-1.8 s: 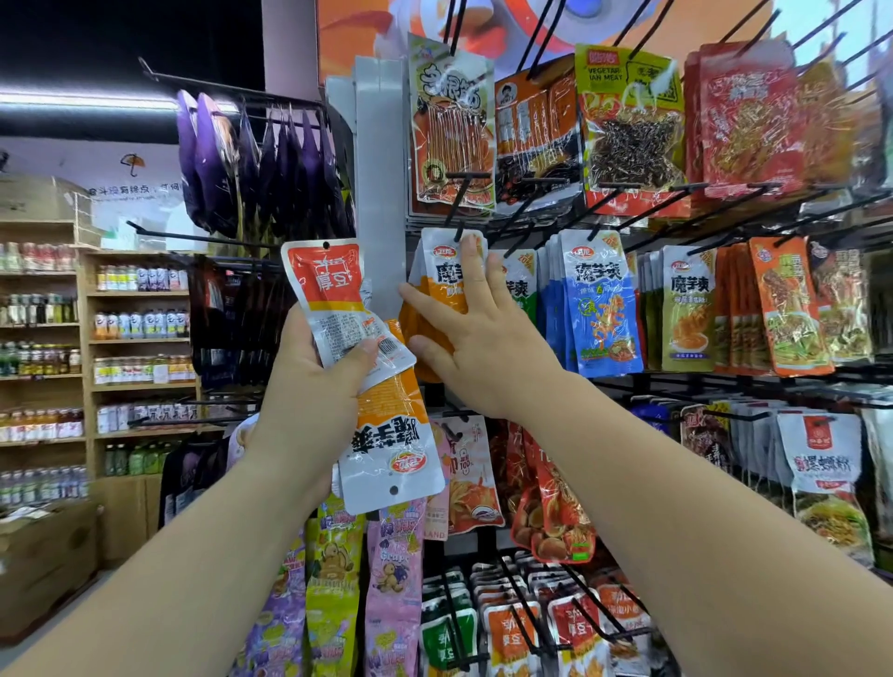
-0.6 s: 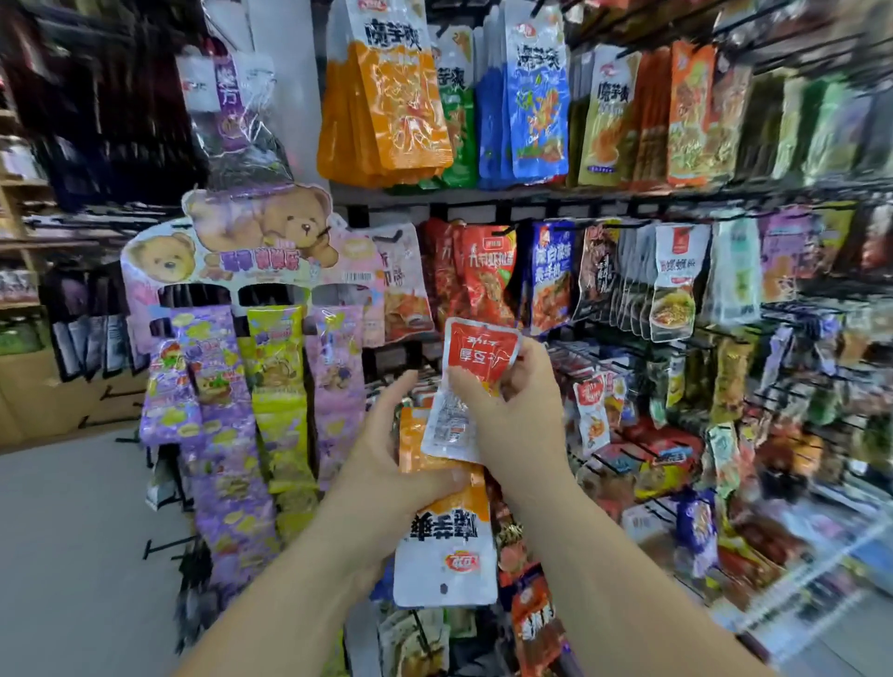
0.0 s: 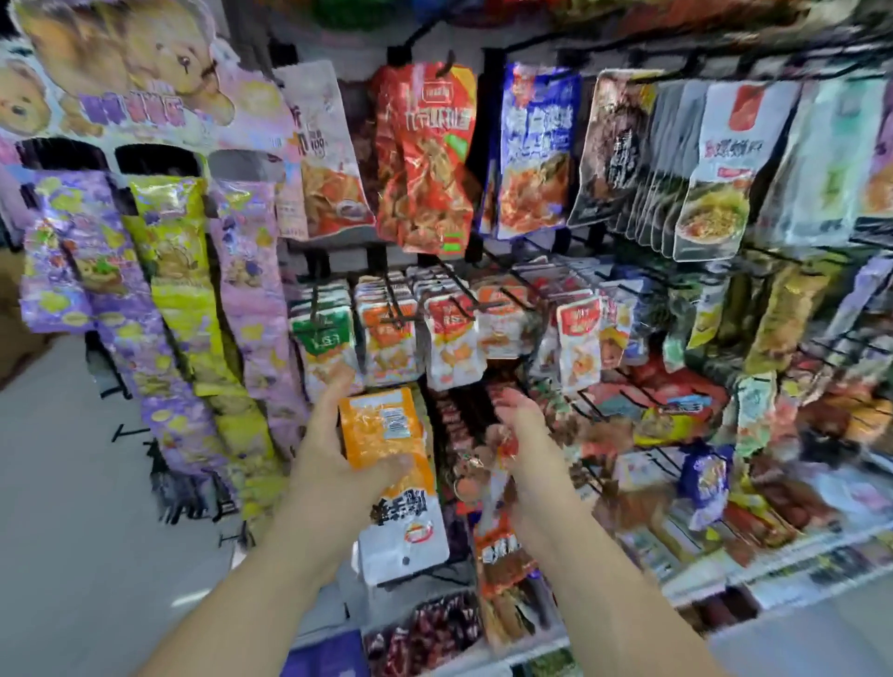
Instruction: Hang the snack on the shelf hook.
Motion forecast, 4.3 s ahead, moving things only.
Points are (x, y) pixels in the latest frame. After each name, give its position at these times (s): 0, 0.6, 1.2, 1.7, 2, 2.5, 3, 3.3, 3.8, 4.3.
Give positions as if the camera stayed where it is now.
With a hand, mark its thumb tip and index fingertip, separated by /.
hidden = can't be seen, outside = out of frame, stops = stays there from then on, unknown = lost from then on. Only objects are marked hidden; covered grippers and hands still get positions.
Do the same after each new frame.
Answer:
red and white dried tofu snack packet: (498, 463) (479, 402) (470, 369) (458, 352) (455, 344) (458, 334) stops
orange and white konjac snack packet: (393, 483) (422, 462) (416, 440) (399, 449) (404, 451) (421, 450) (429, 440) (380, 454) (202, 469) (163, 410)
red and white dried tofu snack packet: hidden hidden hidden hidden hidden hidden (391, 416) (334, 431) (140, 443) (62, 427)
red and white dried tofu snack packet: hidden hidden hidden hidden hidden hidden (378, 421) (315, 435) (86, 459) outside
left hand: (413, 450)/(360, 359) (429, 438)/(380, 371) (425, 414)/(373, 347) (409, 425)/(362, 357) (411, 427)/(364, 359) (437, 434)/(365, 351) (427, 424)/(408, 384) (378, 436)/(357, 401) (187, 475)/(171, 419) (64, 396)/(38, 335)
right hand: (488, 402)/(490, 385) (480, 355)/(477, 352) (476, 323)/(474, 328) (466, 329)/(484, 318) (467, 317)/(481, 329) (441, 386)/(454, 374) (437, 390)/(433, 394) (368, 414)/(376, 388) (257, 493)/(202, 451) (169, 409)/(148, 388)

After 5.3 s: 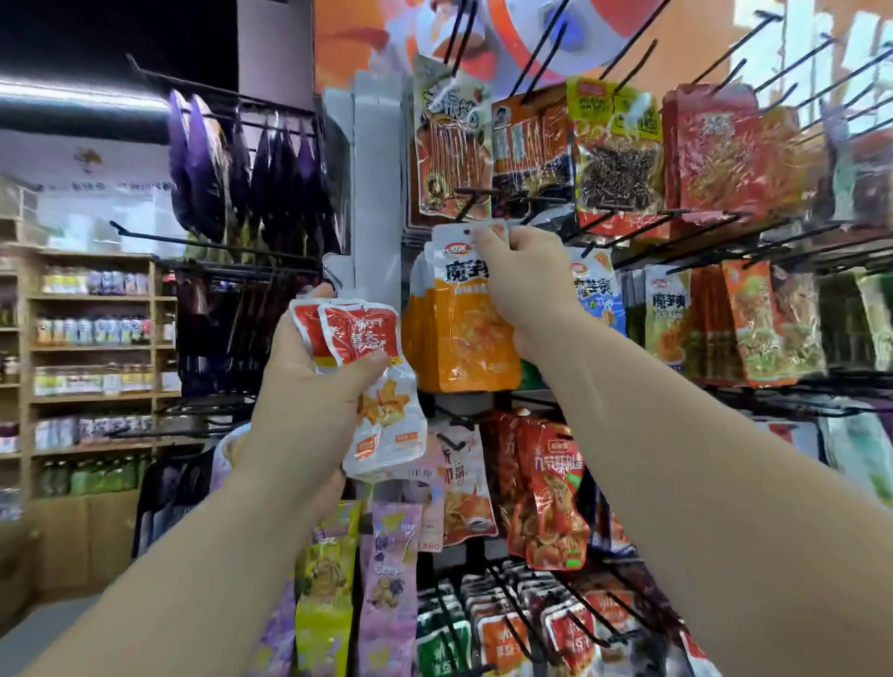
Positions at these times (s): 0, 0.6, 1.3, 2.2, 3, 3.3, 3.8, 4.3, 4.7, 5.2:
orange and white konjac snack packet: (473, 307) (472, 306) (471, 316) (454, 313) (470, 331) (470, 331) hidden hidden hidden hidden
red and white dried tofu snack packet: (374, 387) (388, 367) (396, 361) (396, 380) outside outside outside outside outside outside
red and white dried tofu snack packet: (314, 338) (330, 320) (339, 313) (337, 335) (422, 621) outside outside outside outside outside
left hand: (381, 348)/(342, 289) (390, 334)/(354, 272) (401, 332)/(364, 268) (401, 352)/(363, 290) (491, 667)/(473, 596) outside outside outside outside outside
right hand: (479, 227)/(510, 265) (477, 227)/(477, 266) (479, 248)/(487, 269) (426, 331)/(452, 259) (488, 625)/(480, 629) outside (636, 664)/(622, 671) (613, 644)/(597, 665) (621, 640)/(604, 669) (586, 635)/outside

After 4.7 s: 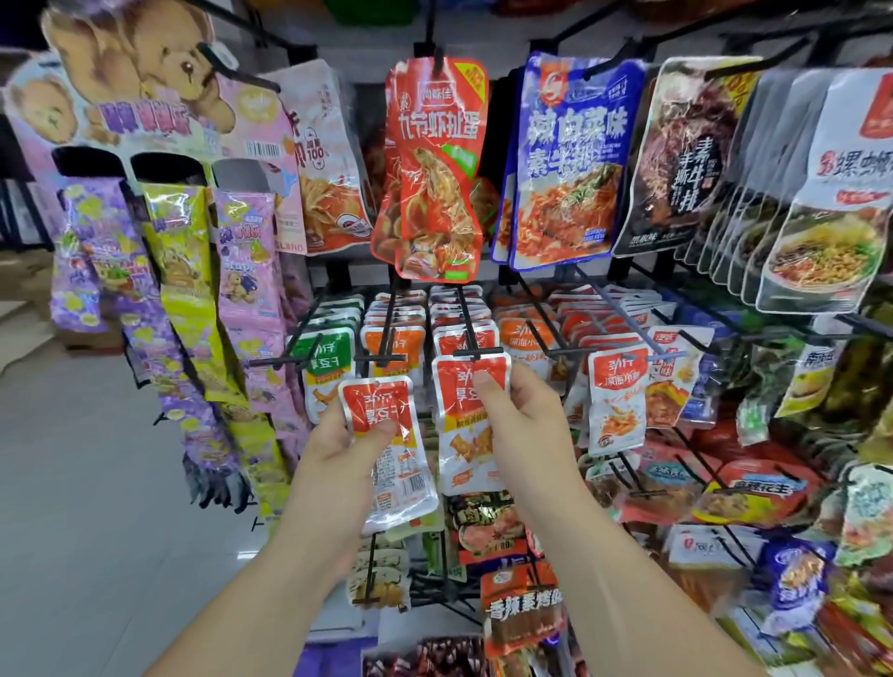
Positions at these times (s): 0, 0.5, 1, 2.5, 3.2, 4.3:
red and white dried tofu snack packet: (472, 423) (475, 405) (488, 355) (488, 355) (488, 355) hidden
red and white dried tofu snack packet: (389, 452) (400, 452) (445, 446) (474, 417) (475, 426) (467, 388)
left hand: (392, 421)/(402, 396) (401, 421)/(414, 395) (450, 417)/(447, 389) (462, 371)/(454, 361) (452, 362)/(456, 382) (456, 387)/(438, 374)
right hand: (481, 359)/(483, 386) (475, 356)/(496, 401) (497, 389)/(504, 388) (488, 349)/(503, 408) (485, 347)/(508, 401) (484, 370)/(496, 344)

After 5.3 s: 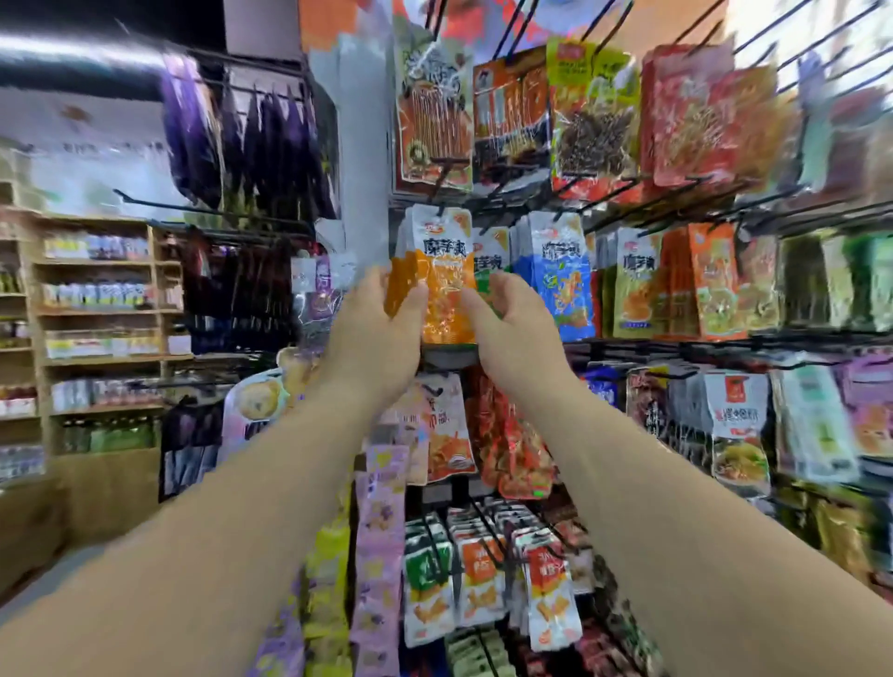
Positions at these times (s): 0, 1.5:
left hand: (420, 276)/(403, 255) (428, 251)/(398, 195)
right hand: (461, 284)/(476, 273) (448, 250)/(477, 204)

